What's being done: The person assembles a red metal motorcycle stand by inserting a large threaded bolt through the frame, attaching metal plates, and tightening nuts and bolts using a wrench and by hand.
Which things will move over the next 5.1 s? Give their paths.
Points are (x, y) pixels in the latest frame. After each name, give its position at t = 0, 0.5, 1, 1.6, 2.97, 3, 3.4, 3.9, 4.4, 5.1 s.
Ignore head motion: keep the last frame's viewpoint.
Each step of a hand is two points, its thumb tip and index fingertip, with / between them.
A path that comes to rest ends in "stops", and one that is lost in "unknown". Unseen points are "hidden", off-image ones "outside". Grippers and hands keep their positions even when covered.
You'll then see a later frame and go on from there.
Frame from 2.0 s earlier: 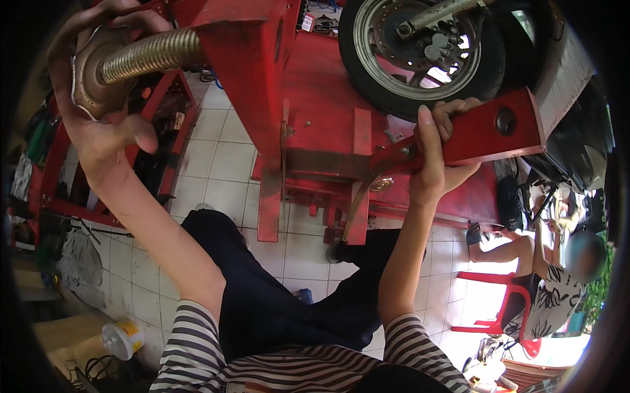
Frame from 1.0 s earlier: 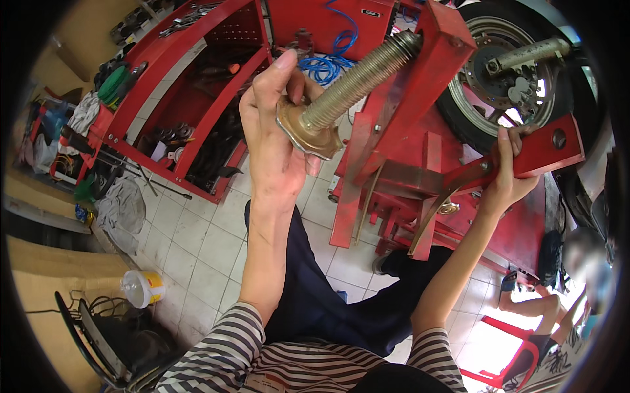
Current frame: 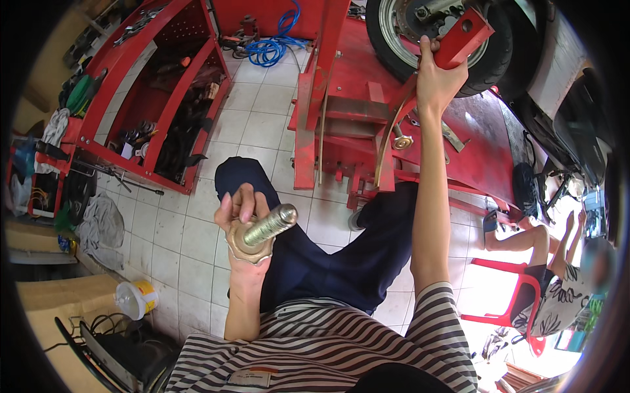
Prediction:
large threaded bolt with brass knob: (263, 230) (343, 242) (397, 133) (394, 133) (420, 146) stops
left hand: (215, 193)/(239, 212) (325, 204)/(327, 228) (430, 151)/(422, 143) (421, 158)/(420, 145) (349, 46)/(337, 55) (350, 46)/(338, 56) (350, 49)/(338, 56) (347, 45)/(337, 55) (350, 48)/(341, 50) (345, 48)/(329, 45)
right hand: (425, 39)/(434, 43) (417, 44)/(428, 47) (414, 48)/(427, 49) (410, 46)/(424, 44) (416, 41)/(432, 37) (416, 41)/(432, 37) (406, 54)/(431, 43) (400, 67)/(400, 61) (424, 86)/(426, 72) (430, 129)/(431, 116)

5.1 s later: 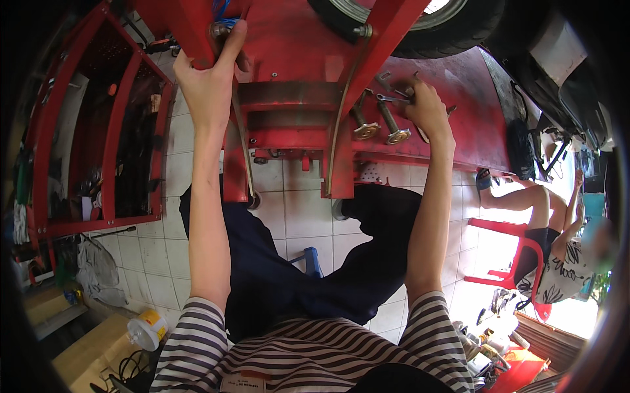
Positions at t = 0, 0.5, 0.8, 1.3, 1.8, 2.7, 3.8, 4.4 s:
silver combination wrench: (393, 99) (420, 105) (417, 105) (436, 108) (440, 112) (322, 74) (332, 87) (351, 87)
left hand: (245, 29)/(223, 33) (408, 129)/(412, 122) (385, 100)/(388, 94) (412, 94)/(413, 83) (433, 116)/(435, 100) (322, 62)/(332, 112) (321, 67)/(322, 133) (338, 71)/(350, 134)
right hand: (402, 101)/(402, 83) (438, 113)/(437, 101) (422, 110)/(423, 97) (438, 108)/(441, 99) (432, 110)/(436, 103) (412, 98)/(425, 80) (379, 46)/(387, 33) (382, 46)/(388, 31)

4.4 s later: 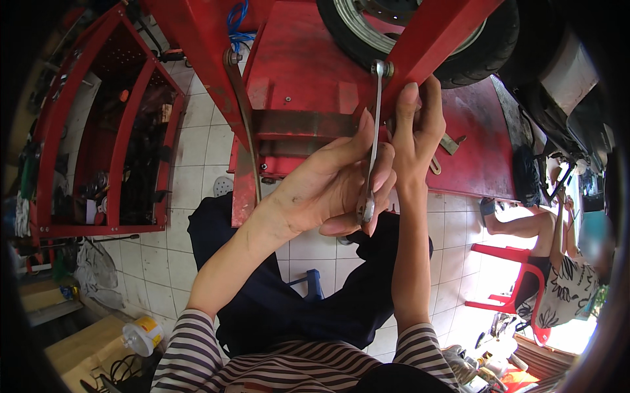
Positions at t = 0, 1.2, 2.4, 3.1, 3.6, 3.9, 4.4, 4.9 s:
silver combination wrench: (374, 140) (368, 138) (379, 138) (397, 140) (390, 127) (358, 149) (307, 115) (331, 113)
left hand: (357, 110)/(366, 179) (346, 104)/(353, 179) (352, 103)/(362, 176) (399, 120)/(396, 121) (406, 179)/(413, 145) (361, 142)/(368, 124) (321, 106)/(310, 112) (349, 110)/(331, 113)
right hand: (402, 83)/(407, 65) (391, 83)/(400, 65) (399, 80)/(406, 59) (396, 81)/(401, 63) (389, 78)/(399, 64) (392, 81)/(400, 64) (395, 83)/(402, 64) (400, 81)/(405, 64)

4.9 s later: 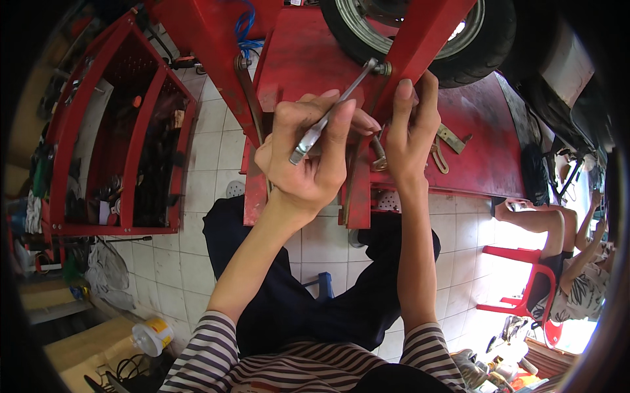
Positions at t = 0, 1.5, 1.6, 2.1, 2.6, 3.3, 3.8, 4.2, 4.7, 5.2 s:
silver combination wrench: (333, 111) (382, 31) (375, 30) (359, 72) (338, 82) (316, 92) (358, 122) (364, 129) (373, 127) (412, 53)
left hand: (350, 107)/(333, 111) outside outside/(383, 1) (345, 62)/(348, 65) (325, 82)/(315, 91) (316, 81)/(319, 86) (371, 120)/(370, 105) (385, 139)/(382, 118) (379, 148)/(388, 130) (398, 81)/(399, 53)

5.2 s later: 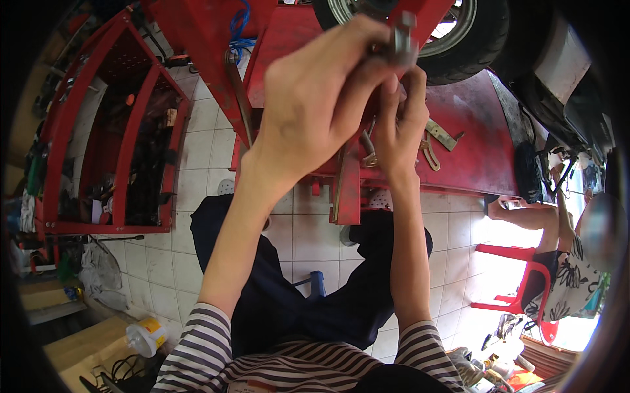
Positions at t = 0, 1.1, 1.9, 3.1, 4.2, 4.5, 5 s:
silver combination wrench: (399, 44) (320, 93) (393, 89) (452, 156) (425, 149) stops
left hand: (385, 72)/(385, 44) (288, 70)/(316, 80) (354, 78)/(342, 55) (438, 166)/(425, 132) (398, 107)/(368, 82) (350, 73)/(347, 56) (355, 79)/(357, 60)
right hand: (383, 76)/(391, 58) (392, 77)/(402, 57) (432, 101)/(432, 96) (451, 163)/(455, 153) (446, 135)/(450, 124) (417, 90)/(417, 74) (398, 76)/(393, 59)

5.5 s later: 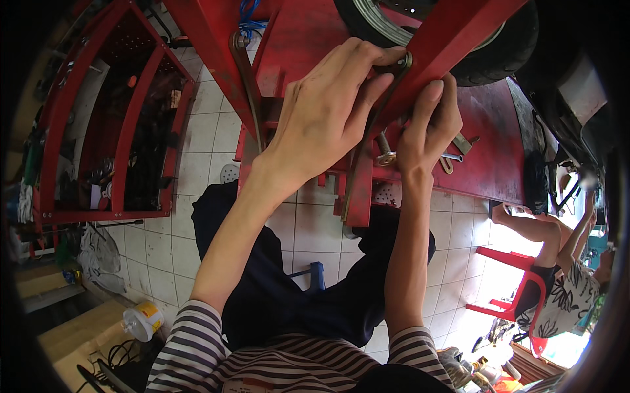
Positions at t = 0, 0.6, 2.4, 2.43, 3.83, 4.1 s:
small silver nut: (402, 60) (398, 59) (401, 59) (400, 59) (392, 116) (441, 108)
left hand: (385, 76)/(391, 56) (381, 70)/(388, 51) (399, 57)/(389, 62) (400, 56)/(390, 62) (385, 98)/(389, 117) (392, 99)/(371, 85)
right hand: (427, 77)/(421, 61) (428, 77)/(422, 61) (430, 79)/(431, 66) (430, 80)/(431, 66) (400, 108)/(401, 103) (434, 105)/(446, 101)

